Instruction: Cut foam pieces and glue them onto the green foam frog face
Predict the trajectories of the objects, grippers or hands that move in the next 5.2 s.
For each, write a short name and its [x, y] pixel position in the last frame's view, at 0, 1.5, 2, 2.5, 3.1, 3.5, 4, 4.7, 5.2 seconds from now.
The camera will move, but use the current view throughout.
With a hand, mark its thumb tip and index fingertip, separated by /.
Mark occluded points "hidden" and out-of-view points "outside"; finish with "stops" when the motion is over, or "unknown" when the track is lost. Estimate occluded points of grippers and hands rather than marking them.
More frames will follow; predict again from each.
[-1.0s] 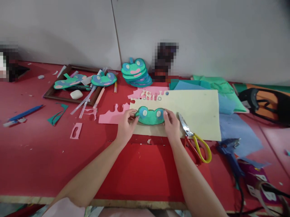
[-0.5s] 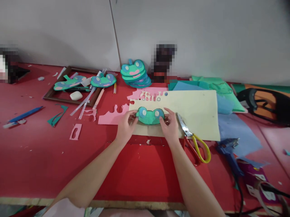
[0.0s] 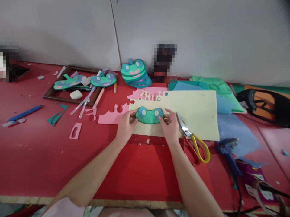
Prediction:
yellow-handled scissors: [190, 137] [190, 137] [190, 137] [190, 137] [190, 137] [190, 137] [192, 131] [164, 157] [164, 157]
stack of teal and blue sheets: [191, 87] [191, 87] [191, 87] [191, 87] [197, 87] [193, 89] stops
left hand: [137, 119]/[137, 113] [132, 119]/[135, 114] [132, 119]/[135, 114] [131, 118]/[133, 113] [132, 118]/[131, 112] [137, 121]/[138, 112] [138, 121]/[139, 113] [140, 117]/[137, 115] [139, 117]/[137, 117]
right hand: [160, 116]/[165, 110] [163, 118]/[164, 113] [212, 116]/[214, 113] unknown

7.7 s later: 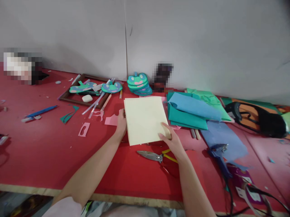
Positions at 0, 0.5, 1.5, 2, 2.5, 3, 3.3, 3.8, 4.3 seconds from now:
green foam frog face: hidden [137, 108] [141, 112] [141, 112] [142, 113] [142, 113] [142, 113] [142, 113] [140, 109]
pale yellow foam sheet: [146, 120] [175, 102] [194, 110] [196, 110] [199, 110] stops
stack of teal and blue sheets: [190, 111] [190, 111] [190, 111] [173, 106] [176, 105] [175, 105] [182, 103] [175, 106] [177, 111]
right hand: [162, 133]/[164, 122] [193, 125]/[207, 116] [172, 118]/[177, 108] [174, 120]/[174, 110] [175, 118]/[177, 111] [179, 122]/[178, 110] [188, 117]/[186, 107] [174, 120]/[175, 114] unknown

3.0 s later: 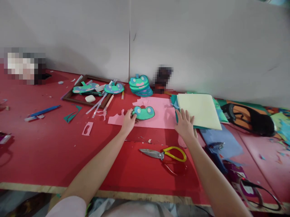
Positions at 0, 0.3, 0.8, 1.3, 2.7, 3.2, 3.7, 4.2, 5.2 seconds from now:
green foam frog face: [144, 113] [143, 113] [144, 113] [145, 110] [124, 105] [126, 105] [127, 105] [126, 106] [120, 107]
stack of teal and blue sheets: [175, 105] [182, 104] [175, 106] [176, 111] stops
left hand: [135, 114]/[135, 110] [135, 114]/[135, 110] [135, 114]/[136, 111] [134, 112]/[133, 109] [129, 112]/[129, 106] [130, 112]/[130, 107] [129, 111]/[129, 106] [129, 111]/[128, 106] [131, 115]/[129, 107]
right hand: [178, 122]/[177, 110] [187, 117]/[185, 108] [174, 120]/[174, 114] unknown

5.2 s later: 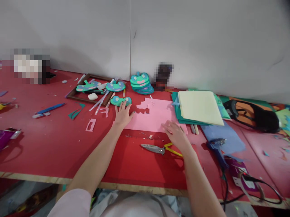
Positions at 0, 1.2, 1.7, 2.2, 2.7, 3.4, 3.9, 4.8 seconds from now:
pink foam sheet with cutouts: [155, 116] [155, 116] [155, 116] [155, 116] [155, 116] [154, 116] [154, 120] [157, 122]
peach pen: [111, 99] [113, 98] [107, 96] [152, 115] [158, 115] [165, 116] [162, 117] [167, 140]
left hand: [133, 112]/[131, 104] [111, 106]/[113, 100] [108, 100]/[112, 96] [151, 131]/[160, 129] [133, 110]/[130, 103] [146, 125]/[149, 117] [147, 128]/[150, 121] [151, 133]/[154, 125]
right hand: [165, 128]/[162, 125] [153, 119]/[152, 123] [153, 119]/[153, 123] [151, 120]/[148, 113] [155, 114]/[152, 112] [162, 111]/[160, 106] [158, 114]/[157, 111] [163, 136]/[160, 133]

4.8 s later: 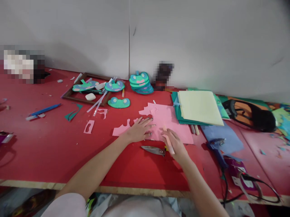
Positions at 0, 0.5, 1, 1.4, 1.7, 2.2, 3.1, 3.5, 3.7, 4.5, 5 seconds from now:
yellow-handled scissors: [165, 151] [164, 156] stops
peach pen: [169, 142] [170, 159] [170, 112] [161, 107] [161, 107] [161, 109] [161, 109] [156, 108] [155, 108] [160, 107] [160, 104]
left hand: [151, 134]/[155, 126] [150, 134]/[155, 125] [152, 134]/[155, 125] [152, 130]/[155, 123] [151, 129]/[152, 121] [151, 129]/[149, 119] [151, 129]/[149, 118] [150, 128]/[151, 121] [150, 128]/[152, 122] [154, 128]/[153, 122] [155, 128]/[154, 118]
right hand: [164, 137]/[160, 135] [163, 160]/[158, 155] [165, 105]/[156, 109] [157, 101]/[154, 107] [156, 102]/[154, 108] [153, 104]/[153, 110] [152, 103]/[154, 110] [150, 104]/[148, 103] [150, 104]/[148, 103] [156, 101]/[152, 99] [151, 101]/[154, 106]

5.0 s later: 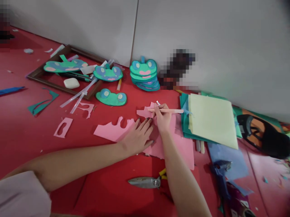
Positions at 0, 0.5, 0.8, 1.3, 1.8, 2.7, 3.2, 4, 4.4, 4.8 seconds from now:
peach pen: [166, 110] [160, 112] [161, 113] [160, 113] [161, 112] [159, 113] [159, 113] [157, 114] stops
left hand: [153, 140]/[154, 125] [152, 138]/[149, 123] [152, 138]/[148, 122] [150, 136]/[145, 122] unknown
right hand: [155, 104]/[157, 111] [149, 106]/[151, 114] [150, 105]/[152, 114] [150, 106]/[151, 114] [150, 106]/[152, 114] [149, 107]/[150, 114] [149, 107]/[150, 114] [145, 108]/[147, 115] stops

